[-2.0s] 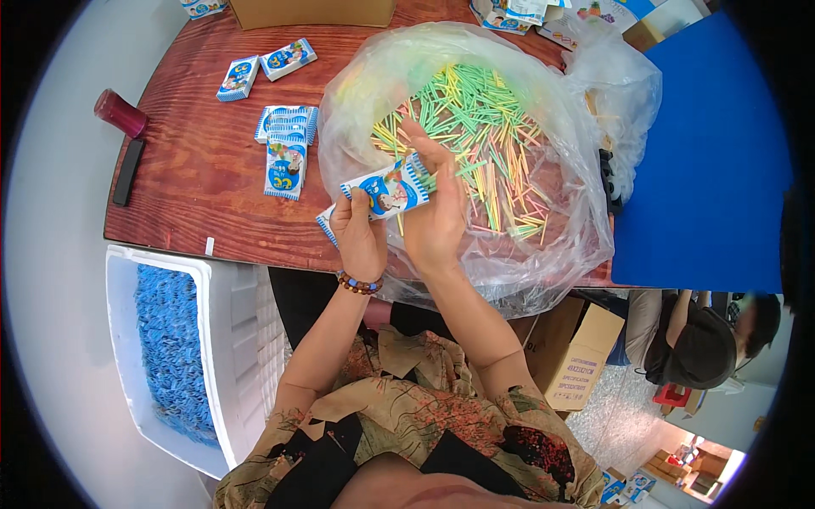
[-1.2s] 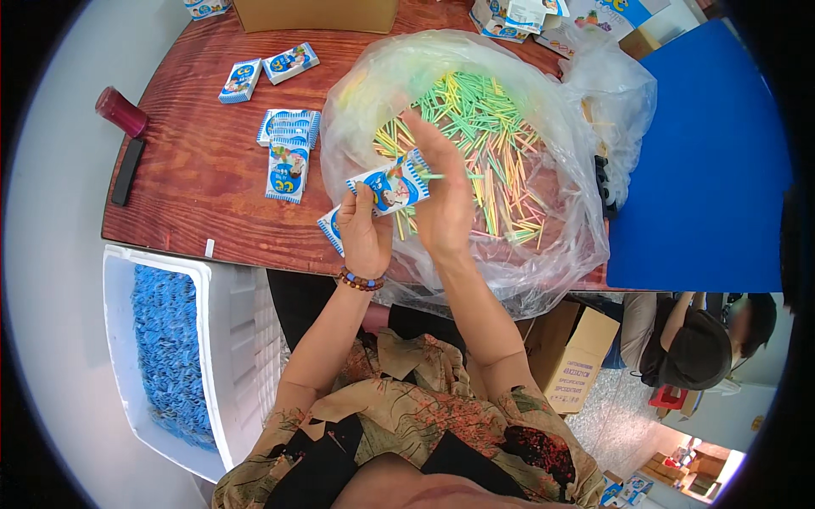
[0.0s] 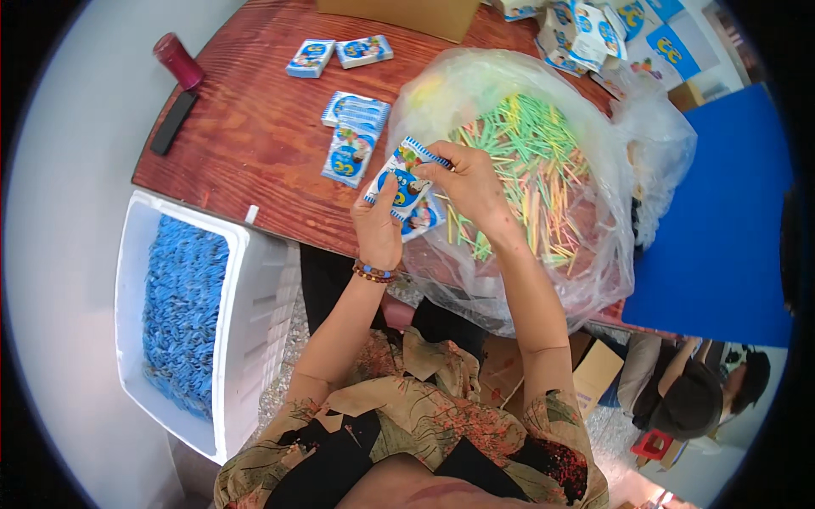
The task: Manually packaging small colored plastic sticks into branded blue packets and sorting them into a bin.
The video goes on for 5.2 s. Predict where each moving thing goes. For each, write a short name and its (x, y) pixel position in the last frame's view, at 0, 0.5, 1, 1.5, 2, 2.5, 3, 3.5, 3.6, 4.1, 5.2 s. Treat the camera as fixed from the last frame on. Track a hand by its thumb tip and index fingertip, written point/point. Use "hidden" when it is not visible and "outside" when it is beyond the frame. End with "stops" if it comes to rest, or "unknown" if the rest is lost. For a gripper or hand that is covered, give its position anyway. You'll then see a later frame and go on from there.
blue and white packet: (406, 178) (350, 157) stops
blue and white packet: (422, 218) (422, 218) (422, 208) (448, 215) (458, 228) (483, 229) (498, 230) (442, 232) (439, 235) (437, 235) (454, 211)
left hand: (390, 177)/(395, 168) (356, 184)/(333, 170) (390, 208)/(376, 202) (397, 202)/(395, 198) (395, 208)/(403, 206) (407, 206)/(421, 205) (408, 213)/(423, 213) (382, 231)/(395, 234) (381, 234)/(394, 236) (389, 235)/(399, 237) (397, 201)/(412, 203)
right hand: (418, 169)/(418, 164) (368, 139)/(375, 124) (442, 213)/(449, 207) (432, 207)/(430, 205) (444, 216)/(446, 224) (447, 250)/(443, 228) (465, 249)/(454, 234) (519, 111)/(525, 110) (516, 109)/(523, 106) (526, 115)/(529, 113) (512, 176)/(498, 167)

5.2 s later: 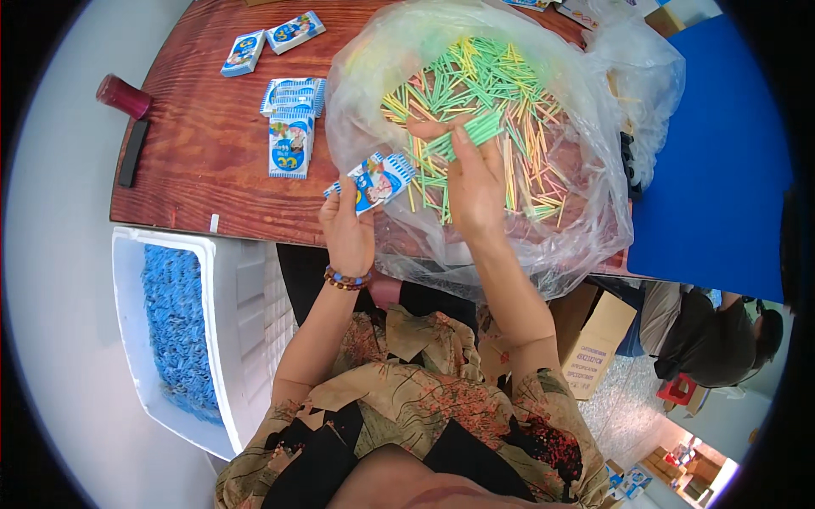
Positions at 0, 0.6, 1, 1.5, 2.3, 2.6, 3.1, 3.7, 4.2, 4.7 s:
blue and white packet: (372, 186) (371, 191) (375, 186) (362, 187) (366, 187) (363, 187) (337, 178) (286, 159) stops
blue and white packet: (369, 165) (369, 165) (369, 165) (369, 165) (369, 165) (369, 165) (369, 165) (369, 165) (369, 165) (359, 183)
bunch of green plastic sticks: (469, 132) (427, 158) (413, 169) hidden hidden hidden hidden hidden hidden hidden
single green plastic stick: hidden hidden hidden hidden (435, 141) (386, 168) hidden hidden hidden hidden
left hand: (343, 180)/(360, 179) (341, 185)/(359, 180) (345, 183)/(361, 176) (336, 181)/(352, 172) (339, 182)/(352, 174) (333, 183)/(346, 176) (307, 184)/(324, 170) (255, 199)/(255, 178) (322, 192)/(298, 178) (339, 190)/(326, 193)
right hand: (456, 128)/(440, 120) (411, 158)/(395, 145) (419, 164)/(396, 144) (457, 146)/(446, 124) (440, 138)/(441, 122) (399, 164)/(398, 155) (361, 165)/(358, 154) (293, 139)/(302, 136) (366, 161)/(375, 157) (392, 182)/(400, 171)

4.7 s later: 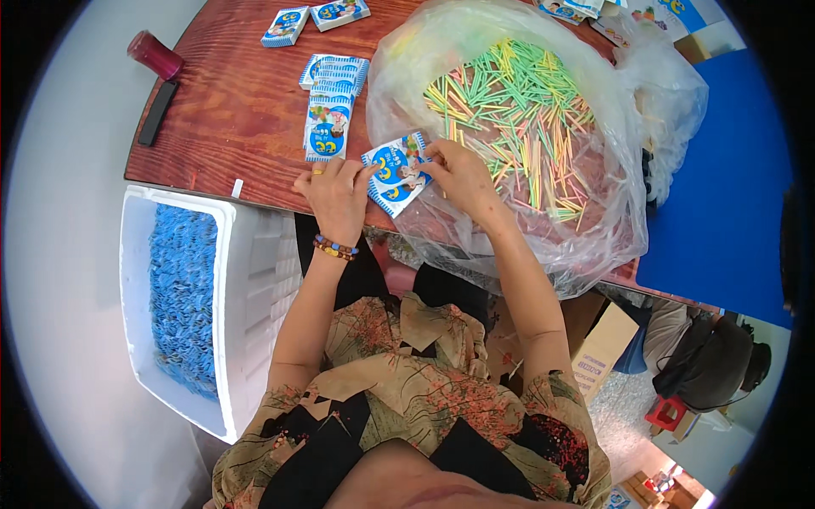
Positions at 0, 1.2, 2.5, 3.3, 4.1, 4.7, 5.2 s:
blue and white packet: (395, 163) (398, 165) (399, 182) (404, 180) (404, 187) (410, 181) (418, 188)
left hand: (372, 169)/(359, 169) (378, 163)/(379, 158) (377, 173)/(382, 169) (371, 164)/(388, 169) (372, 174)/(385, 174) (368, 172)/(389, 174) (387, 176)/(402, 171)
right hand: (425, 168)/(433, 158) (416, 164)/(415, 162) (418, 173)/(410, 159) (430, 194)/(437, 172) (427, 184)/(420, 176) (438, 206)/(442, 173) (429, 213)/(428, 194)

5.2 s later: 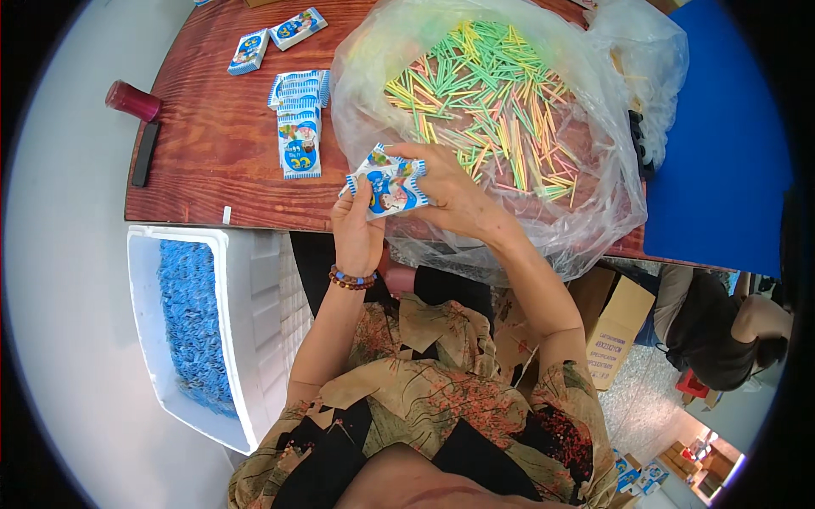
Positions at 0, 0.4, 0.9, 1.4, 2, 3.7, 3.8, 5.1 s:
blue and white packet: (388, 190) (390, 192) (407, 203) (408, 195) (375, 208) (378, 209) (375, 204) (360, 188)
bunch of green plastic sticks: hidden hidden hidden hidden hidden (508, 70) (497, 83) (405, 168)
left hand: (362, 182)/(376, 174) (373, 183)/(389, 176) (383, 189)/(394, 177) (381, 186)/(395, 175) (343, 201)/(361, 195) (350, 203)/(362, 193) (347, 198)/(358, 190) (333, 186)/(347, 182)
right hand: (407, 212)/(402, 194) (416, 215)/(405, 204) (430, 207)/(419, 204) (433, 221)/(423, 209) (535, 65)/(538, 61) (514, 51)/(505, 55) (499, 71)/(487, 72) (407, 163)/(399, 154)

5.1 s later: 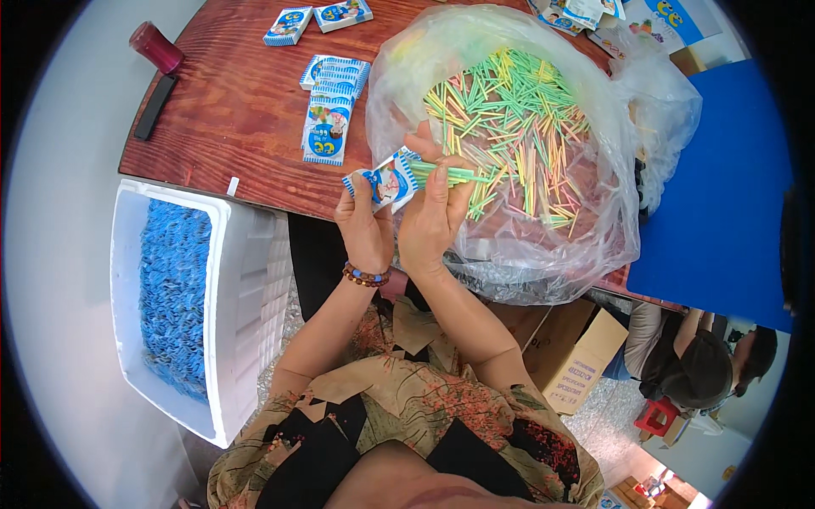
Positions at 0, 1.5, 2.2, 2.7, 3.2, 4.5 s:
blue and white packet: (382, 185) (374, 180) (365, 177) (342, 162) (324, 154) (319, 141)
bunch of green plastic sticks: (443, 174) (398, 167) hidden hidden hidden hidden
left hand: (356, 177)/(370, 176) (342, 178)/(360, 171) (341, 175)/(360, 166) (321, 171)/(335, 154) (298, 179)/(299, 159) (369, 175)/(361, 173)
right hand: (446, 169)/(439, 159) (465, 143)/(469, 147) (396, 168)/(398, 158) (371, 166)/(361, 156) (346, 133)/(345, 131) (428, 173)/(429, 169)

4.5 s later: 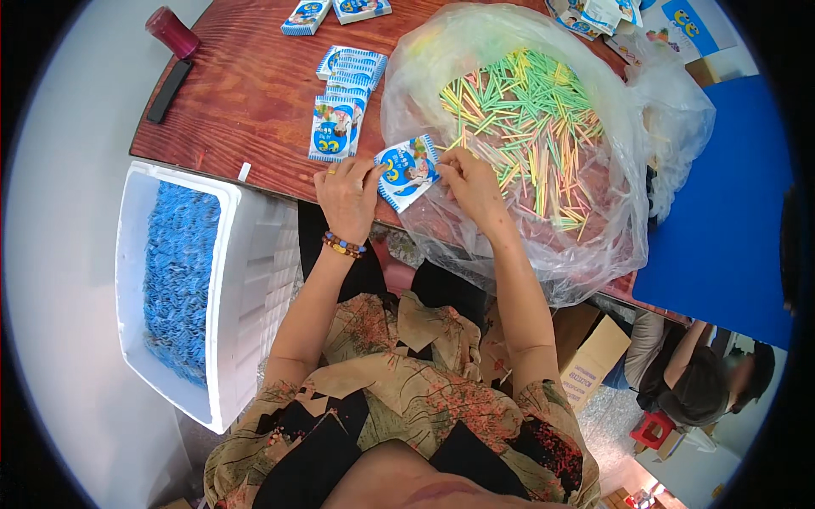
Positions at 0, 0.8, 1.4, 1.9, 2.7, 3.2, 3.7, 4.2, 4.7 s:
blue and white packet: (407, 167) (408, 180) (400, 186) (398, 184) (399, 184) (402, 182) (412, 186) (401, 195) (398, 206)
left hand: (381, 170)/(373, 167) (399, 174)/(394, 168) (386, 175)/(390, 170) (380, 172)/(386, 167) (376, 167)/(390, 170) (375, 163)/(393, 177) (382, 169)/(399, 174) (372, 178)/(391, 185) (369, 187)/(388, 187)
right hand: (440, 171)/(441, 167) (439, 173)/(437, 165) (427, 175)/(422, 168) (423, 174)/(427, 182) (425, 175)/(420, 177) (438, 197)/(436, 180) (421, 213)/(416, 190) (554, 113)/(555, 107) (556, 105)/(551, 89)

